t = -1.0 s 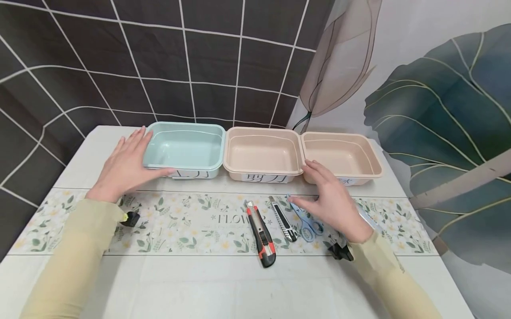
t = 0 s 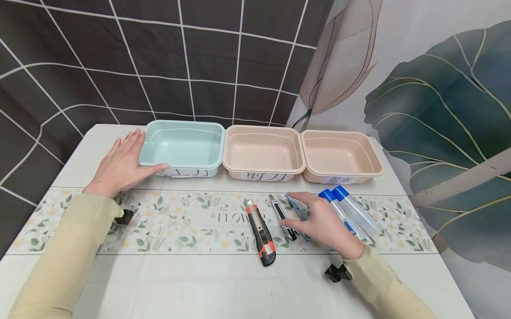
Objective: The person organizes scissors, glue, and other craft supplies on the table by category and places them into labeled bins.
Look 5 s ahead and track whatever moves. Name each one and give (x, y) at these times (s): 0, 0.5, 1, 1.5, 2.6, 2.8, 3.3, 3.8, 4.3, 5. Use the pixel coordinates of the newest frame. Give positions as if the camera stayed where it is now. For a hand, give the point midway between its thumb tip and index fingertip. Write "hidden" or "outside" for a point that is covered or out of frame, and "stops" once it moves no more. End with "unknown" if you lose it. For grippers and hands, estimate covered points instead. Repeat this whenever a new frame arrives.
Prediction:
small black and silver utility knife: (282, 219) (282, 219) (281, 218) (280, 217) (277, 214) (276, 212) (273, 205) (270, 190) (262, 173) (236, 156)
right hand: (288, 208) (285, 216) (285, 220) (284, 221) (284, 219) (284, 219) (282, 212) (278, 199) (271, 182) (247, 163)

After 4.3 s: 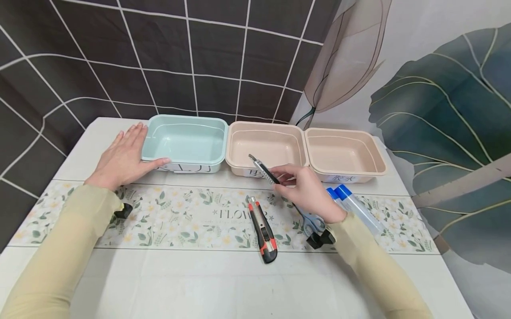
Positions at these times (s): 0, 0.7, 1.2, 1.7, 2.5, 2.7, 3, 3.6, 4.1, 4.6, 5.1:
small black and silver utility knife: (265, 171) (240, 153) (218, 138) (191, 127) (187, 151) (178, 156) stops
right hand: (274, 179) (251, 160) (228, 146) (202, 135) (189, 139) (186, 136) (189, 129) (203, 128) (227, 135) (248, 156) (261, 175)

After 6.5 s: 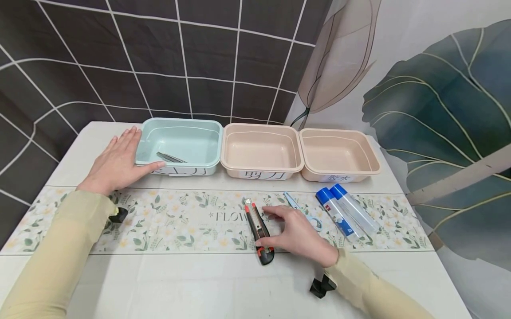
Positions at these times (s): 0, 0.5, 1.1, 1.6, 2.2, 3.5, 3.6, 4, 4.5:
large red and black utility knife: (259, 231) (259, 231) (256, 230) (255, 229) (255, 223) (237, 166) (234, 162) (213, 144) (189, 132)
right hand: (262, 226) (258, 231) (257, 232) (255, 229) (258, 224) (242, 169) (238, 163) (221, 148) (197, 133)

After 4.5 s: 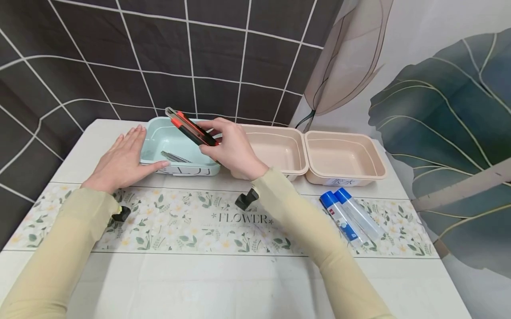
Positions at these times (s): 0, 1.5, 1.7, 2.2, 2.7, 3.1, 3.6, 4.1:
large red and black utility knife: (195, 132) (193, 150) stops
right hand: (203, 134) (194, 131) (191, 128) (195, 137) (203, 148) (210, 159) (226, 175) (257, 187)

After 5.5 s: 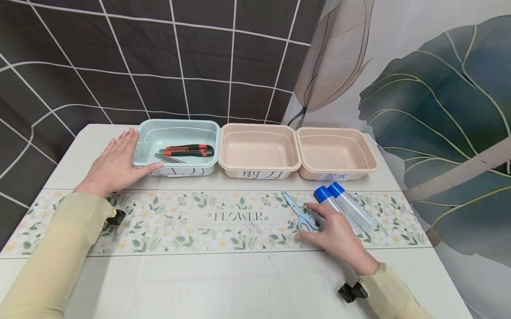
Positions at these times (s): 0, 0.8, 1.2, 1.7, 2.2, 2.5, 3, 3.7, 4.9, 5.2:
light blue scissors: (301, 214) (295, 216) (295, 216) (300, 224) (299, 222) (297, 217) (292, 201) (287, 164) (265, 132) (258, 138)
right hand: (304, 220) (302, 224) (304, 225) (314, 232) (315, 233) (311, 229) (305, 212) (302, 176) (280, 142) (269, 146)

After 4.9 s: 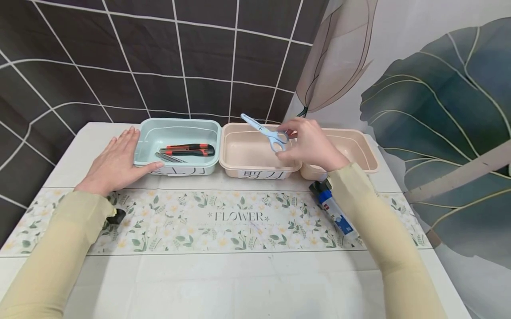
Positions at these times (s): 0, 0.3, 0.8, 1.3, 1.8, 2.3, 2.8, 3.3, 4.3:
light blue scissors: (267, 132) (259, 137) (254, 150) stops
right hand: (281, 142) (270, 146) (265, 155) (269, 153) (269, 143) (279, 144) (295, 152) (321, 164) (365, 186)

